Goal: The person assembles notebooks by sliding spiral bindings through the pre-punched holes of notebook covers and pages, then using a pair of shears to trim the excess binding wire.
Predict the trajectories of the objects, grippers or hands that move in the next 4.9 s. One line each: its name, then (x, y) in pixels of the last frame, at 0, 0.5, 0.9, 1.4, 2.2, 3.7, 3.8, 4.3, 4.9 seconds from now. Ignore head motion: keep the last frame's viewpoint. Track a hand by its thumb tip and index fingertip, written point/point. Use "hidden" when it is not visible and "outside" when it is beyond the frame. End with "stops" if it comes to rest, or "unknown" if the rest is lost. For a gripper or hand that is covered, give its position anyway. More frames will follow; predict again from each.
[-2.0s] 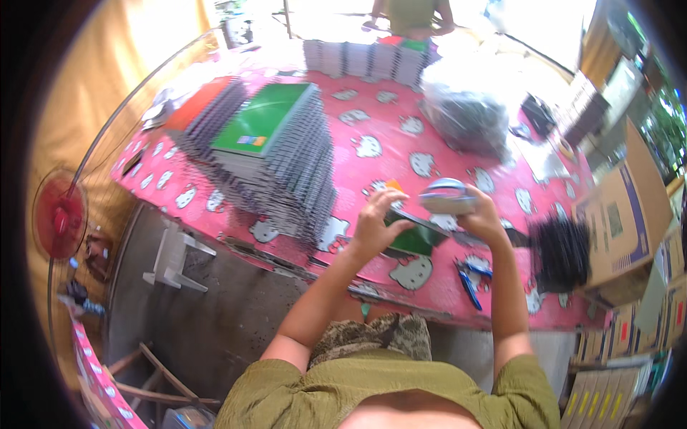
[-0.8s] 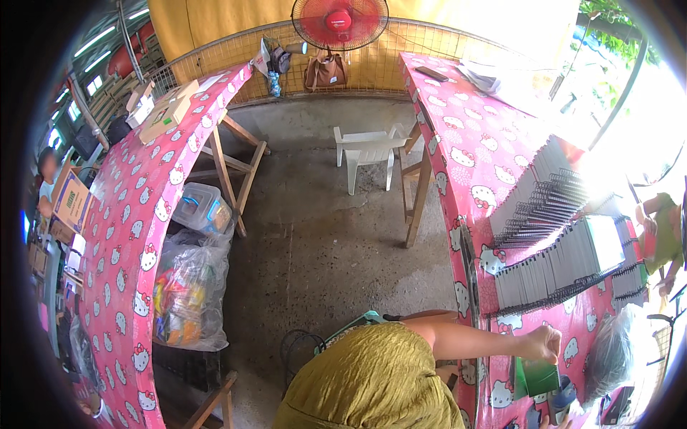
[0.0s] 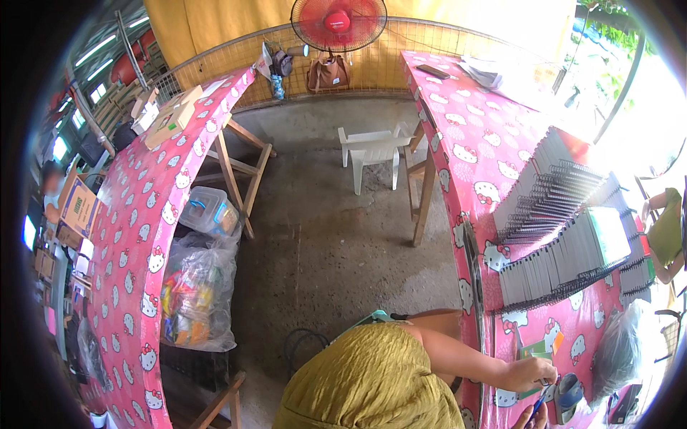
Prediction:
blue-handled wire cutters: (538, 406) (533, 407) (531, 408) (531, 405) outside stops
left hand: (541, 385)/(543, 384) (538, 388)/(539, 388) (539, 387)/(539, 388) (538, 386)/(540, 385) (545, 396)/(553, 394) (545, 341)/(556, 320) (533, 337)/(542, 318) (525, 350)/(553, 319) (529, 372)/(536, 368)
right hand: (534, 404)/(544, 403) (528, 404)/(538, 401) (529, 403)/(539, 401) (529, 406)/(531, 403) (546, 413)/(571, 405) (526, 389)/(546, 377) (522, 386)/(544, 374) (530, 382)/(545, 375) (524, 390)/(539, 390)

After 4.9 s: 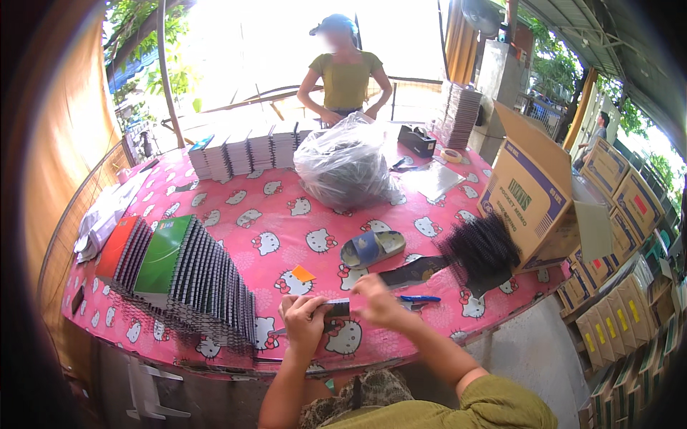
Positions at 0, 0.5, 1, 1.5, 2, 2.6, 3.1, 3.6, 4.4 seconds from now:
right hand: (352, 306)/(354, 290) (438, 257)/(447, 253) (417, 381)/(425, 388) (439, 407)/(445, 416) (438, 400)/(444, 409) (437, 399)/(445, 408) (438, 399)/(446, 408) (438, 406)/(450, 413) (441, 254)/(446, 252)

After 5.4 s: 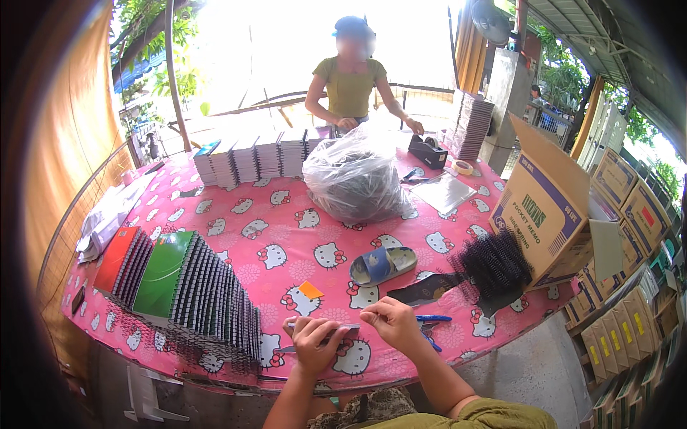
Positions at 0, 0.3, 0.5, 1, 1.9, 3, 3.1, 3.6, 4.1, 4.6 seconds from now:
blue and grey slide sandal: (383, 265) (383, 265) (383, 265) (383, 265) (383, 265) (383, 265) (384, 265) (404, 279) (376, 309) (353, 298)
black spiral binding coil: (384, 321) (383, 319) (383, 320) (384, 321) (377, 323) (370, 326) (371, 327) (369, 330) (369, 331) (366, 323)
left hand: (343, 329)/(336, 326) (344, 330)/(338, 327) (344, 329)/(338, 326) (344, 328)/(337, 324) (342, 328)/(336, 327) (342, 331)/(337, 328) (344, 331)/(337, 325) (348, 335)/(333, 329) (344, 333)/(328, 319) (330, 326)/(309, 309)
right hand: (362, 319)/(362, 312) (361, 317)/(370, 310) (360, 322)/(360, 312) (360, 323)/(359, 317) (354, 328)/(358, 320) (390, 285)/(399, 266) (396, 290)/(401, 266) (390, 299)/(389, 276) (378, 316)/(365, 292) (369, 308)/(355, 287)

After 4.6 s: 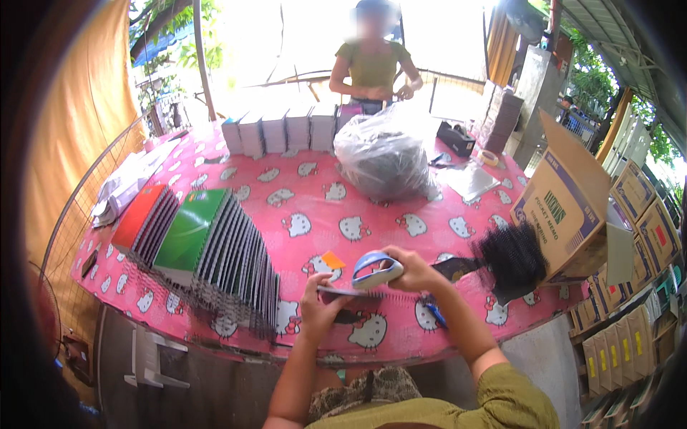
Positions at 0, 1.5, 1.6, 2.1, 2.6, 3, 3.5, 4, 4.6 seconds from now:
blue and grey slide sandal: (377, 270) (384, 265) (368, 266) (364, 263) (366, 269) (363, 260) (401, 252) stops
green pocket notebook: (350, 299) (357, 297) (356, 296) (359, 297) (362, 300) (361, 298) (360, 302) (361, 324) (343, 324)
black spiral binding coil: (384, 297) (381, 295) (375, 294) (374, 292) (375, 295) (373, 288) (365, 294) (360, 302) (339, 313)
left hand: (349, 298)/(330, 278) (351, 296)/(338, 281) (351, 295)/(336, 275) (339, 294)/(327, 276) (333, 294)/(331, 279) (333, 296)/(331, 284) (341, 299)/(342, 288) (349, 310)/(350, 299) (336, 317)/(329, 304)
right hand: (390, 283)/(378, 260) (384, 284)/(379, 263) (380, 282)/(374, 263) (373, 280)/(367, 259) (373, 287)/(365, 262) (383, 264)/(379, 246) (359, 302)/(362, 270) (351, 306)/(357, 296) (344, 317)/(342, 304)

